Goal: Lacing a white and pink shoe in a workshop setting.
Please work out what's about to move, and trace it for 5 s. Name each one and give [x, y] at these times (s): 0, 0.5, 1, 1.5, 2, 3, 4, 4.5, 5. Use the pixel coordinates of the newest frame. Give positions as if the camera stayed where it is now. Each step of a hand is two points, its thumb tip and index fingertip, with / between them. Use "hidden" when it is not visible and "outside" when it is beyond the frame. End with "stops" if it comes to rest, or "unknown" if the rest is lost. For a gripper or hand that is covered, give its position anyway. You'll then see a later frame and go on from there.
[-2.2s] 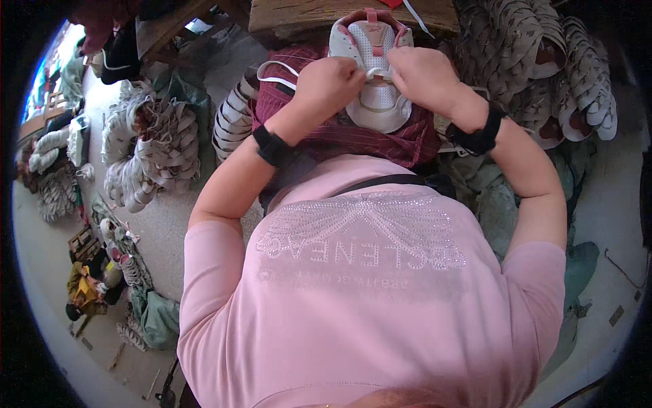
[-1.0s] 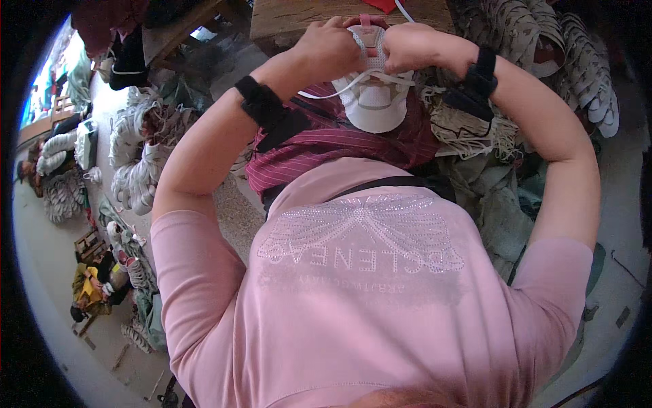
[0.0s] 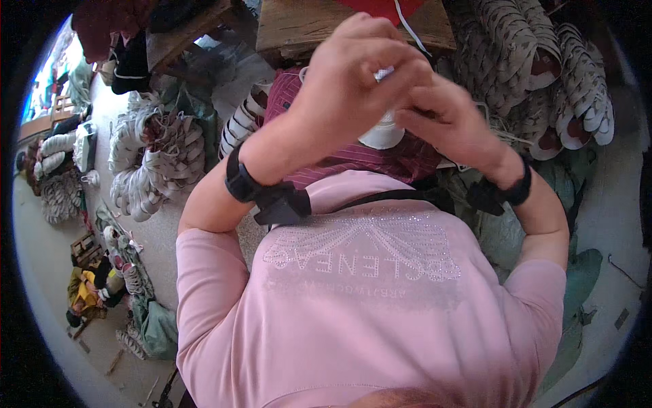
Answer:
white and pink shoe: [383, 122] [380, 102] [375, 90] [375, 90] [381, 93] [376, 95] stops
white shoelace: [383, 74] [388, 84] [380, 74] [376, 83] [384, 88] [375, 86] [386, 82] [381, 85] [370, 79]
left hand: [414, 70]/[413, 64] [387, 73]/[393, 72] [185, 58]/[187, 51] [340, 99]/[340, 85] [356, 101]/[354, 94] [353, 98]/[350, 85] [364, 92]/[357, 73] [357, 81]/[349, 74] [311, 66]/[309, 61]
right hand: [402, 103]/[402, 98] [401, 44]/[383, 56] [548, 69]/[544, 62] [411, 83]/[411, 70] [419, 82]/[426, 91] [393, 78]/[394, 70] [455, 61]/[449, 56] [410, 79]/[406, 56] [392, 78]/[390, 72]

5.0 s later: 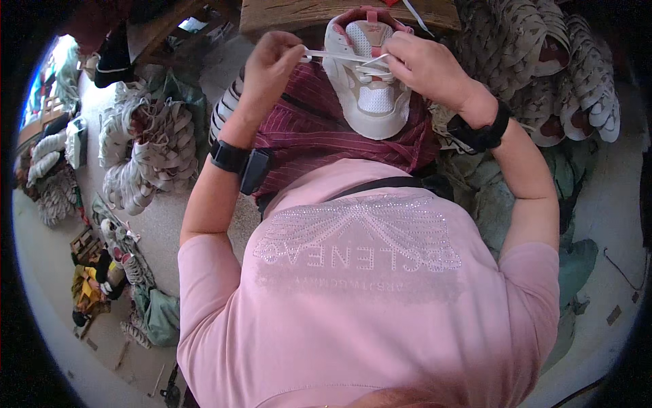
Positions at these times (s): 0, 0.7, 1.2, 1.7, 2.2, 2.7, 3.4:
left hand: [300, 47]/[297, 41] [282, 66]/[282, 69] [229, 79]/[230, 74] [192, 109]/[197, 105] [241, 48]/[243, 37] [341, 61]/[341, 66] [356, 62]/[347, 57]
right hand: [390, 59]/[387, 52] [404, 60]/[409, 73] [434, 65]/[432, 64] [502, 82]/[497, 77] [463, 58]/[460, 50] [412, 57]/[413, 56] [392, 66]/[393, 64]

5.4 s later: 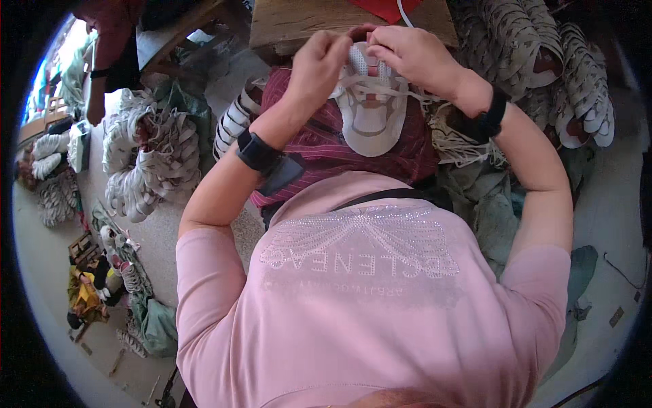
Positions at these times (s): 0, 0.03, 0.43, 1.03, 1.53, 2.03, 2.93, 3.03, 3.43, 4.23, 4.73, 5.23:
left hand: [342, 35]/[347, 43] [347, 42]/[350, 47] [362, 73]/[360, 68] [365, 73]/[361, 64] [365, 76]/[361, 63] [363, 76]/[359, 67] [340, 75]/[348, 68] [340, 74]/[344, 66] [358, 78]/[356, 70] [368, 71]/[365, 63] [366, 71]/[367, 65] [342, 99]/[337, 89]
right hand: [376, 52]/[379, 49] [375, 53]/[378, 50] [390, 63]/[390, 60] [380, 66]/[386, 57] [382, 62]/[381, 50] [382, 63]/[378, 52] [290, 62]/[285, 58] [282, 40]/[279, 38] [298, 29]/[293, 28] [391, 72]/[394, 64] [391, 72]/[395, 69] [404, 43]/[397, 46]

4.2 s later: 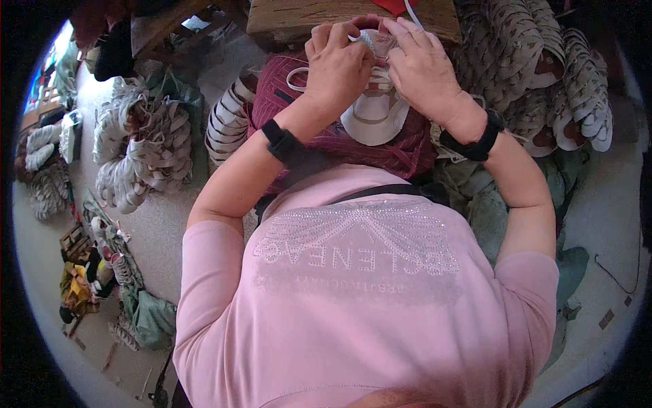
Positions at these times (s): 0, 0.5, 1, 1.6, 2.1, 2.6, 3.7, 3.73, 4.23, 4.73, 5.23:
white shoelace: [379, 78] [377, 77] [370, 74] [388, 65] [392, 66] [374, 68] [379, 72] [379, 71] [371, 70] stops
left hand: [368, 63]/[365, 54] [366, 62]/[367, 56] [340, 89]/[335, 79] [361, 71]/[363, 61] [359, 54]/[359, 37] [319, 46]/[315, 31] [343, 64]/[337, 60] [343, 62]/[337, 57] [280, 49]/[277, 45] [326, 69]/[320, 58] [347, 63]/[341, 54]
right hand: [392, 64]/[395, 56] [392, 64]/[396, 61] [408, 35]/[400, 38] [599, 109]/[601, 115] [542, 77]/[541, 70] [394, 68]/[397, 59] [411, 94]/[416, 84] [411, 92]/[418, 82] [406, 75]/[403, 69] [390, 60]/[392, 53] [397, 54]/[401, 52]

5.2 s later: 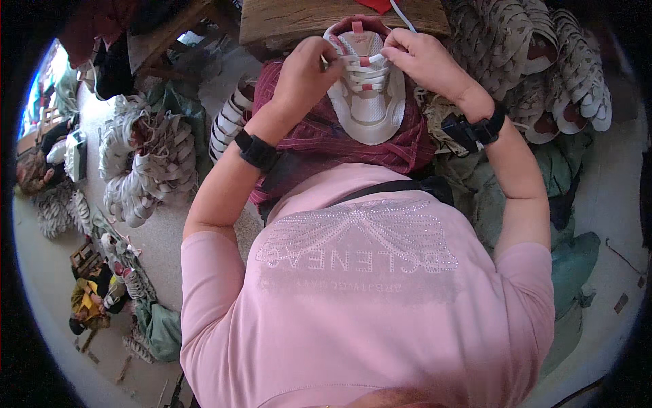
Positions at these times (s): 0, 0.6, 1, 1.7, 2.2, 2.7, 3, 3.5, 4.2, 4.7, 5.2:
left hand: [338, 64]/[332, 57] [308, 76]/[307, 70] [283, 55]/[288, 51] [181, 86]/[178, 78] [245, 53]/[247, 46] [337, 63]/[338, 71] [338, 65]/[334, 67] [340, 53]/[348, 40] [364, 48]/[358, 47] [341, 24]/[342, 28] [305, 66]/[298, 62]
right hand: [385, 51]/[390, 49] [399, 70]/[408, 79] [430, 62]/[429, 61] [539, 71]/[538, 65] [455, 62]/[451, 58] [395, 62]/[399, 65] [392, 58]/[393, 53] [398, 52]/[394, 45] [379, 53]/[381, 50] [376, 34]/[365, 49] [380, 50]/[379, 69]

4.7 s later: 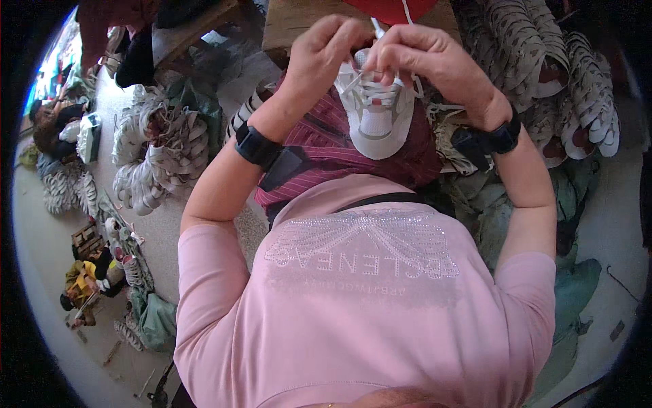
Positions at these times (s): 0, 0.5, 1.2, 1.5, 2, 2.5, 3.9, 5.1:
white shoelace: [375, 84] [371, 80] [380, 77] [350, 80] [377, 77] [381, 75] [377, 75] [377, 77]
left hand: [361, 40]/[362, 44] [324, 77]/[318, 71] [353, 83]/[356, 77] [350, 55]/[350, 49] outside [304, 46]/[308, 49] [282, 15]/[296, 14] [352, 70]/[345, 69]
right hand: [392, 52]/[382, 65] [393, 68]/[392, 85] [574, 82]/[521, 82] unknown

